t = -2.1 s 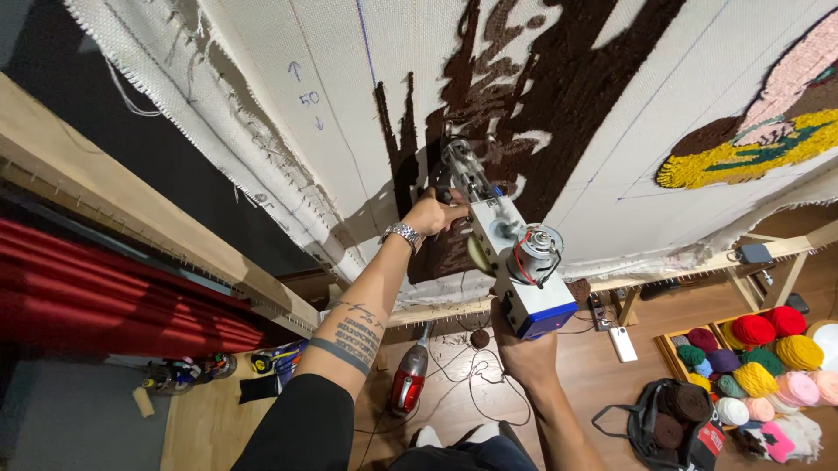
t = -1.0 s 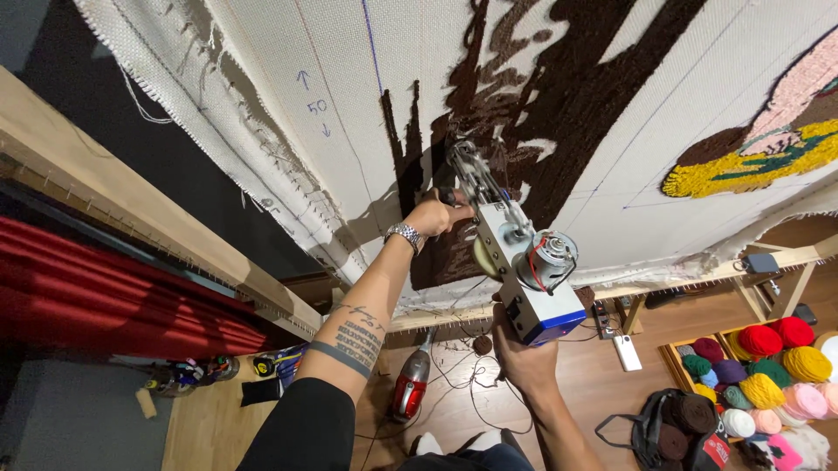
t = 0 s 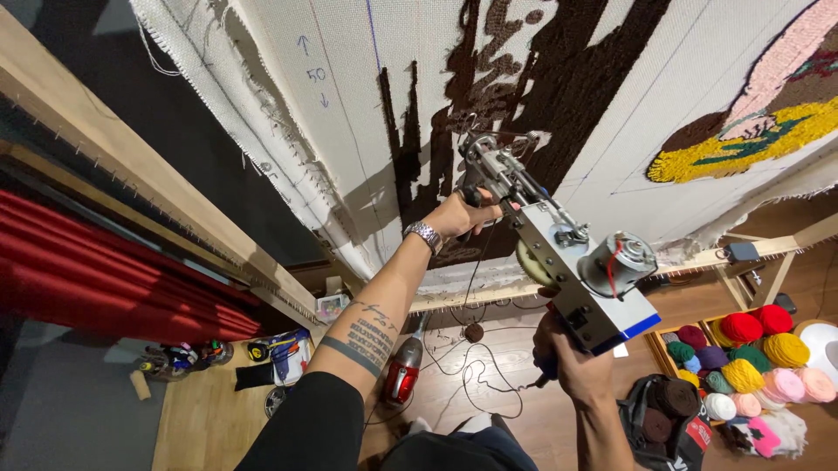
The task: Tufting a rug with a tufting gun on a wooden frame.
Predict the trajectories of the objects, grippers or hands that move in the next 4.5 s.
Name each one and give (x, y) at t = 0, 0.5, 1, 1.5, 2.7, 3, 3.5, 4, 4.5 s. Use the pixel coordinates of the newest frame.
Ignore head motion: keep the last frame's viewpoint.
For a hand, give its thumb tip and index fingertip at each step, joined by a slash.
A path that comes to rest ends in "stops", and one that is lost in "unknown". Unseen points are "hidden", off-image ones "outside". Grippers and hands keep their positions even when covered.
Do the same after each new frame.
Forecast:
silver and blue tufting gun: (563, 259) (565, 262) (555, 259) (549, 253) (512, 239) (515, 238) (515, 236) (535, 244) (578, 257)
left hand: (504, 211)/(493, 219) (502, 217)/(494, 229) (497, 229)/(495, 232) (494, 223)/(491, 231) (467, 200)/(467, 205) (469, 198)/(463, 206) (471, 193)/(465, 195) (485, 206)/(474, 217) (515, 208)/(506, 220)
right hand: (549, 329)/(550, 314) (558, 329)/(555, 315) (547, 325)/(543, 302) (541, 316)/(535, 292) (498, 288)/(503, 271) (500, 288)/(505, 271) (498, 289)/(503, 278) (520, 304)/(522, 295) (565, 329)/(561, 312)

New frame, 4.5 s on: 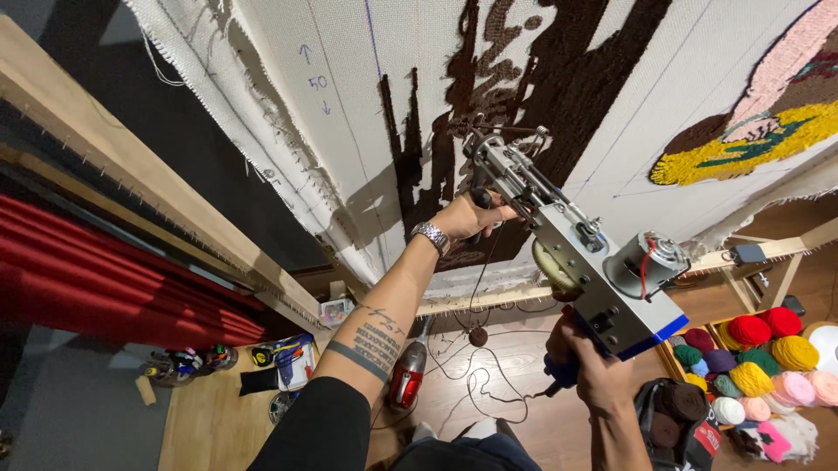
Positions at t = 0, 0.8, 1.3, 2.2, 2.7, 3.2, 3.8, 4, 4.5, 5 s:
silver and blue tufting gun: (579, 259) (558, 263) (558, 264) (507, 243) stops
left hand: (515, 210)/(506, 223) (503, 230)/(499, 236) (504, 232)/(498, 236) (477, 196)/(475, 193) (476, 195)/(457, 182) (472, 200)/(470, 187) (486, 193)/(479, 179) (478, 202)/(480, 187) (481, 194)/(474, 182) (467, 203)/(459, 196)
right hand: (567, 331)/(563, 314) (551, 325)/(543, 306) (553, 328)/(549, 312) (500, 298)/(505, 286) (498, 292)/(501, 278) (497, 297)/(501, 284) (495, 295)/(497, 290) stops

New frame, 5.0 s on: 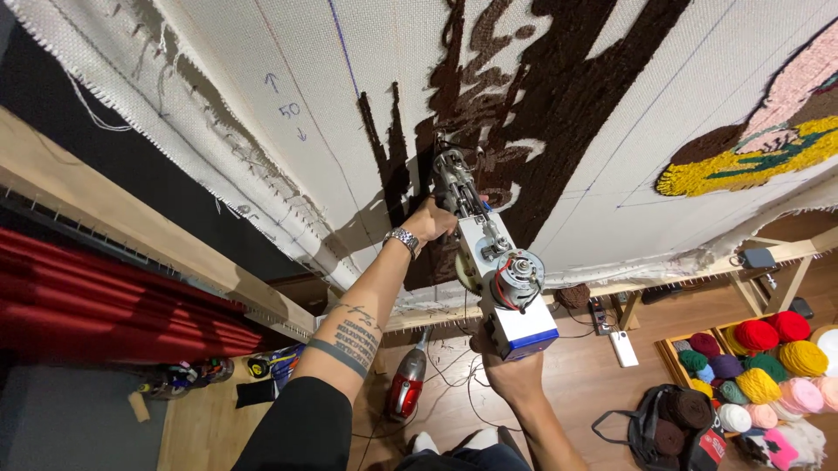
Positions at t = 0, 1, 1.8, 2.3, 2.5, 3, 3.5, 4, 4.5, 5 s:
silver and blue tufting gun: (496, 268) (508, 268) (582, 290) (545, 300) (520, 293) (462, 306) (418, 308) (419, 309) (431, 294) (452, 283)
left hand: (460, 220)/(452, 211) (463, 224)/(450, 232) (516, 241)/(502, 254) (469, 272)/(461, 271) (443, 273)/(438, 272) (387, 298)/(384, 303) (355, 322)/(356, 319) (356, 324)/(361, 320) (377, 301)/(380, 296) (397, 280)/(399, 288)
right hand: (481, 330)/(483, 325) (492, 338)/(497, 328) (576, 383)/(575, 364) (562, 385)/(556, 379) (538, 373)/(542, 385) (554, 372)/(510, 323) (439, 231)/(452, 171) (453, 225)/(438, 175) (474, 197)/(460, 142) (471, 226)/(474, 173)

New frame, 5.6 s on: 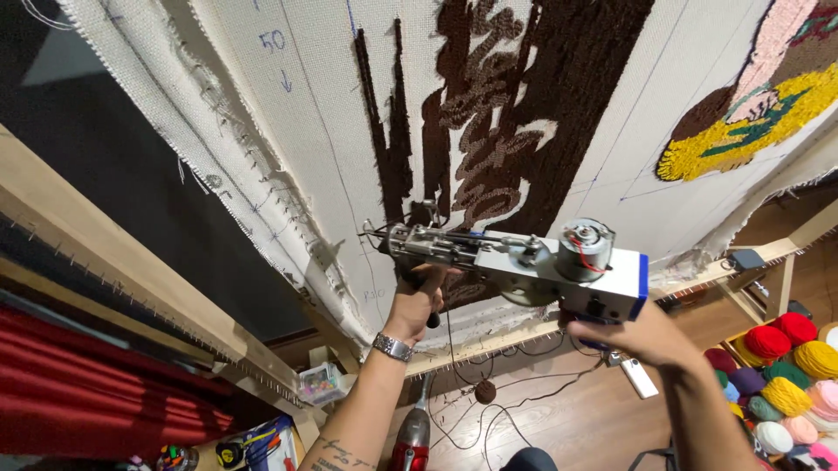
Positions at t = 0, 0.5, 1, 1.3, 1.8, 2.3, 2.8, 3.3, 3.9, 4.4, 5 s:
silver and blue tufting gun: (530, 266) (561, 291) (574, 301) (570, 297) (573, 290) (583, 273) (563, 252) (555, 244) (523, 240) (534, 241) (556, 248)
left hand: (441, 266)/(454, 274) (473, 278)/(481, 278) (481, 286)/(482, 286) (479, 287)/(478, 289) (481, 280)/(484, 280) (477, 239)/(492, 237) (467, 221)/(478, 224) (462, 213)/(472, 220) (456, 202)/(459, 217) (454, 206)/(460, 210) (475, 208)/(478, 199)
right hand: (575, 330)/(576, 302) (584, 355)/(592, 346) (588, 372)/(590, 364) (585, 368)/(586, 357) (585, 370)/(587, 362) (575, 365)/(574, 345) (542, 346)/(538, 323) (533, 338)/(529, 317) (495, 331)/(496, 313) (485, 333)/(482, 317) (511, 346)/(501, 319)

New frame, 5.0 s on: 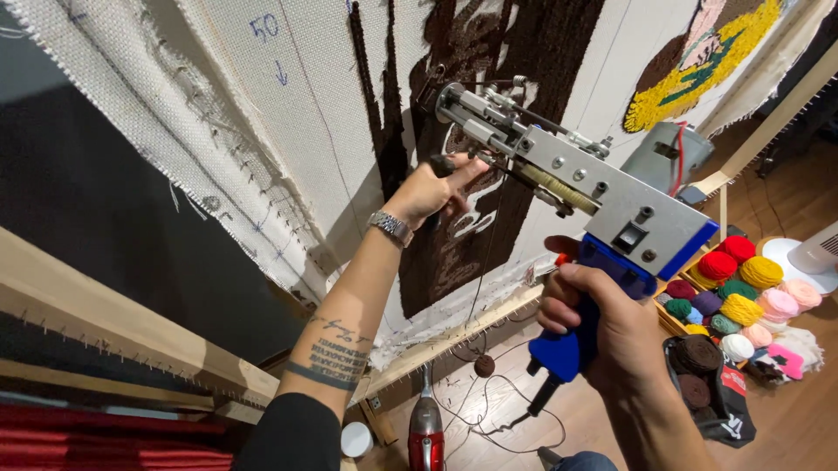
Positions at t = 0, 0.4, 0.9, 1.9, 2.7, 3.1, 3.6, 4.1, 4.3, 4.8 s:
silver and blue tufting gun: (576, 178) (619, 188) (635, 200) (588, 269) (583, 292) (567, 285) (552, 303) (560, 310) (558, 307) (566, 297)
left hand: (483, 164)/(477, 158) (512, 178)/(522, 189) (528, 190)/(537, 200) (508, 248)/(497, 243) (511, 268)/(504, 266) (490, 268)/(481, 270) (477, 282)/(469, 282) (478, 289)/(471, 284) (477, 288)/(472, 283) (485, 283)/(479, 278)
right hand: (569, 269)/(549, 251) (622, 291)/(616, 299) (641, 307)/(633, 300) (612, 341)/(603, 323) (596, 350)/(590, 338) (585, 350)/(574, 337) (577, 370)/(566, 359) (580, 384)/(565, 368) (581, 380)/(566, 362) (594, 364)/(580, 350)

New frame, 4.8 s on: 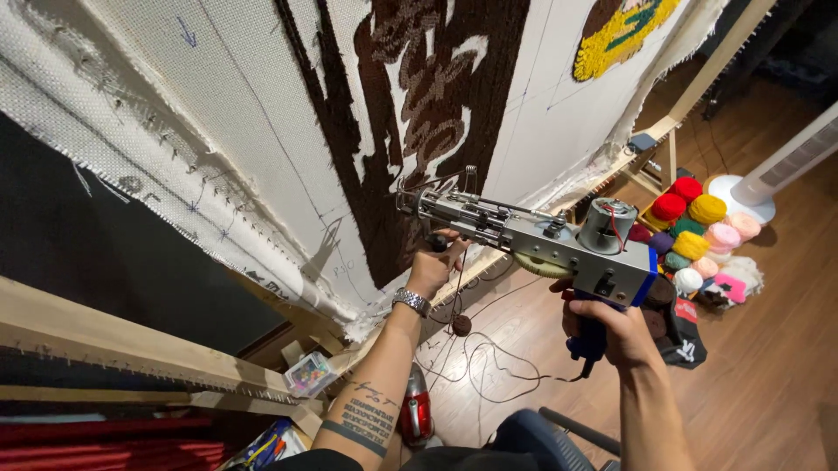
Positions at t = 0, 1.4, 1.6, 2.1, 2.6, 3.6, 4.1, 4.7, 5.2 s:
silver and blue tufting gun: (546, 246) (555, 188) (544, 195) (537, 205) (527, 238) (524, 223) (529, 226) stops
left hand: (467, 242)/(461, 238) (482, 206)/(475, 210) (484, 211)/(477, 216) (458, 223)/(451, 224) (454, 265)/(460, 271) (455, 253)/(466, 265) (466, 253)/(464, 260) stops
right hand: (577, 304)/(563, 294) (592, 226)/(592, 226) (587, 226)/(586, 222) (589, 235)/(585, 232) (577, 265)/(565, 263) (571, 239)/(572, 240) (579, 240)/(577, 245) (583, 246)/(582, 255) (579, 251)/(589, 258)

